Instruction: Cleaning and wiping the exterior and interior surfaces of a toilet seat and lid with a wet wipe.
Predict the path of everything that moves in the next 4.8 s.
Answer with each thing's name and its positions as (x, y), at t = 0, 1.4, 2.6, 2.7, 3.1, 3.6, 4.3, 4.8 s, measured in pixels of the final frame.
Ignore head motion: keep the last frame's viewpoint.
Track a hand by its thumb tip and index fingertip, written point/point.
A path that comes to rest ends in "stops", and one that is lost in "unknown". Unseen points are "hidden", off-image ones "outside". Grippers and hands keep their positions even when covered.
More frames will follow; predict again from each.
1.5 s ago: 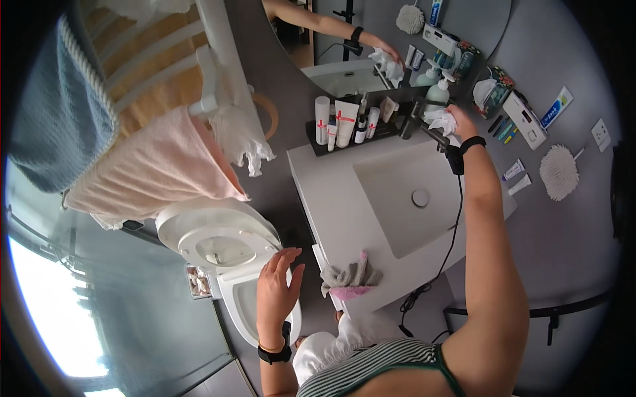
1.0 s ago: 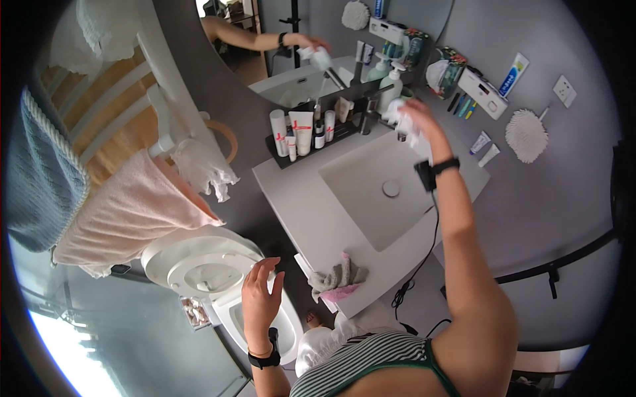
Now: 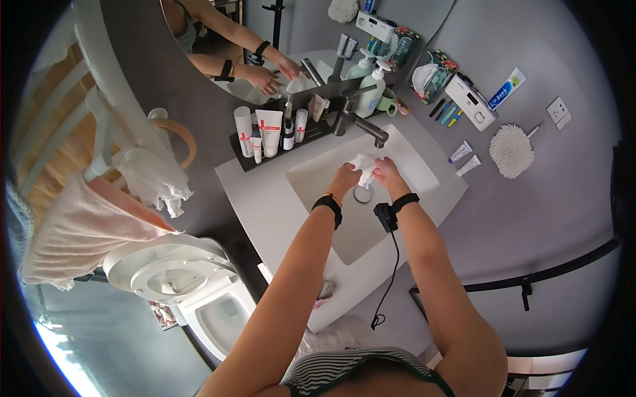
white wet wipe: (365, 168) (360, 159) (353, 168) (337, 152) (358, 158) (360, 169) hidden hidden
left hand: (363, 171)/(355, 166) (358, 158)/(371, 163) (344, 159)/(354, 161) (340, 156)/(353, 154) (362, 156)/(372, 158) (357, 158)/(369, 159) (347, 154)/(362, 158) (343, 154)/(357, 161)
right hand: (379, 158)/(377, 155) (354, 157)/(357, 158) (357, 161)/(359, 159) (346, 156)/(348, 158) (373, 157)/(376, 162) (360, 157)/(365, 158) (355, 154)/(358, 157) (355, 154)/(359, 160)

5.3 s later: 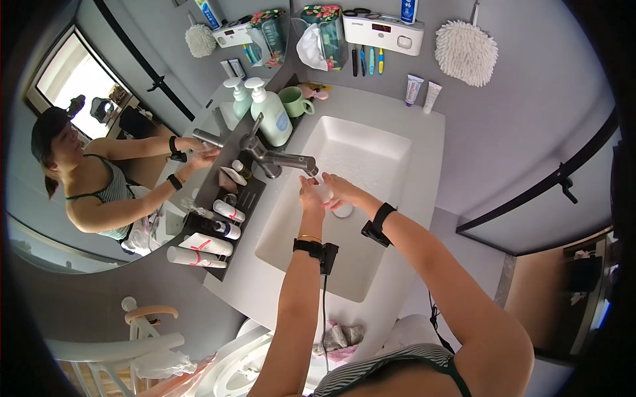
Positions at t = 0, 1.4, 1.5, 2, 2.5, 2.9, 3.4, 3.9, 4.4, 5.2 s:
white wet wipe: (322, 192) (331, 187) (332, 187) (337, 187) (335, 181) (341, 177) (330, 182) (329, 190) (328, 198) (341, 198)
left hand: (300, 175)/(315, 174) (309, 179)/(322, 182) (314, 178)/(329, 177) (325, 172)/(340, 168) (332, 166)/(334, 166) (337, 158)/(337, 161) (328, 167)/(330, 165) (309, 172)/(323, 186) (308, 176)/(322, 186) (340, 197)/(323, 185)
right hand: (324, 175)/(325, 179) (332, 175)/(333, 179) (330, 176)/(334, 174) (332, 178)/(334, 171) (342, 153)/(332, 137) (317, 125)/(287, 106) (302, 128)/(279, 118) (337, 174)/(334, 161) (329, 193)/(325, 180) (344, 190)/(336, 186)

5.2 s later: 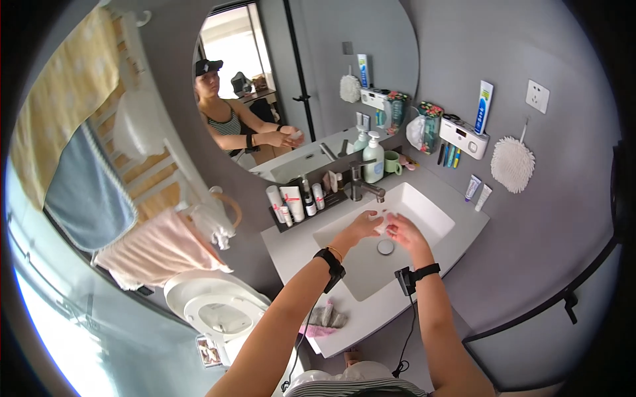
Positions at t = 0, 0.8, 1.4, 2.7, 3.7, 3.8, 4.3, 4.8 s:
white wet wipe: (383, 223) (252, 366) outside outside (252, 383) outside (265, 394) (247, 371)
left hand: (383, 219)/(376, 213) (243, 372)/(243, 372) outside outside outside outside outside outside
right hand: (387, 218)/(383, 216) (251, 352)/(252, 355) (239, 391)/(247, 388) outside (257, 392)/(252, 382) outside outside/(268, 391) (250, 382)/(248, 371)

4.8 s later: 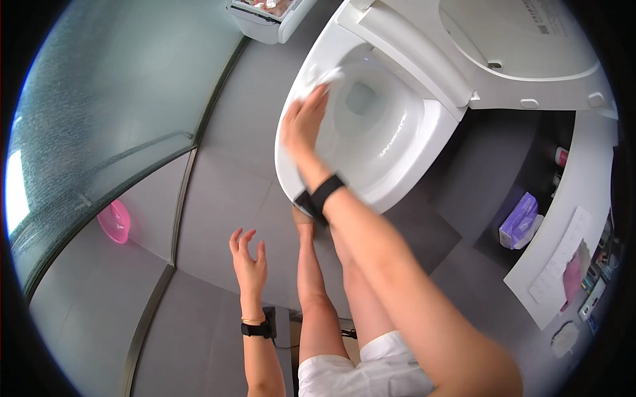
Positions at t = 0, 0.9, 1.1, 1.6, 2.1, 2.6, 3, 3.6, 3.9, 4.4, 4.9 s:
white wet wipe: (320, 81) (410, 151) (365, 193) (383, 70) (420, 100) (420, 97) (437, 102) (413, 74) (453, 106) (462, 115) (416, 88)
left hand: (259, 243)/(253, 233) (290, 229)/(285, 217) (284, 233)/(278, 222) (279, 226)/(274, 215) (271, 243)/(266, 234) (272, 246)/(267, 238) (270, 248)/(264, 239) (290, 221)/(279, 205) (287, 218)/(273, 201) (283, 216)/(271, 195) (276, 206)/(271, 190)
right hand: (299, 105)/(323, 83) (402, 179)/(400, 168) (371, 204)/(371, 194) (397, 78)/(381, 66) (438, 104)/(421, 93) (441, 100)/(425, 93) (460, 112)/(443, 103) (423, 97)/(418, 80) (447, 125)/(456, 119) (465, 113)/(461, 108) (394, 178)/(377, 171)

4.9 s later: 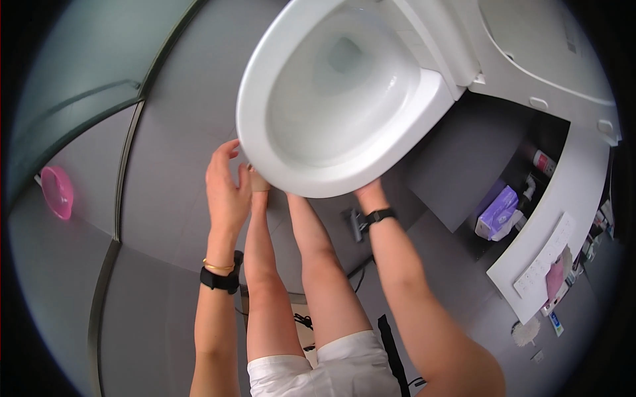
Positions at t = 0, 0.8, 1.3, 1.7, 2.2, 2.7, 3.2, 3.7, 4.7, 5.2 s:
white wet wipe: (416, 56) outside (278, 135) (270, 69) outside (269, 60) (277, 11) (280, 120) outside outside
left hand: (239, 166)/(235, 145) (216, 216)/(206, 203) (205, 246)/(194, 236) (211, 250)/(202, 241) (227, 244)/(220, 237) (245, 248)/(240, 241) (245, 244)/(239, 238) (236, 202)/(218, 187) (257, 152)/(237, 120) (243, 135)/(230, 107)
right hand: (372, 146)/(353, 136) outside (290, 164)/(291, 148) (279, 61)/(287, 55) outside (264, 63)/(283, 49) (291, 45)/(292, 38) (292, 145)/(296, 130) outside outside

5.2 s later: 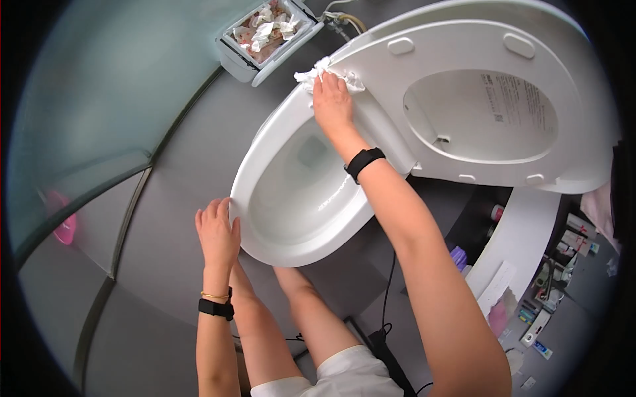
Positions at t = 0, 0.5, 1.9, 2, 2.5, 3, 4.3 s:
white wet wipe: (326, 77) (312, 96) (311, 74) (318, 83) (394, 71) (437, 120) (494, 176)
left hand: (233, 220)/(225, 200) (240, 218)/(232, 190) (242, 217)/(236, 193) (241, 218)/(235, 194) (237, 214)/(230, 189) (225, 213)/(218, 186) (421, 51)/(452, 6)
right hand: (321, 95)/(322, 79) (314, 116)/(307, 98) (323, 91)/(323, 81) (335, 93)/(333, 82) (416, 87)/(413, 79) (437, 138)/(438, 130) (487, 188)/(501, 178)

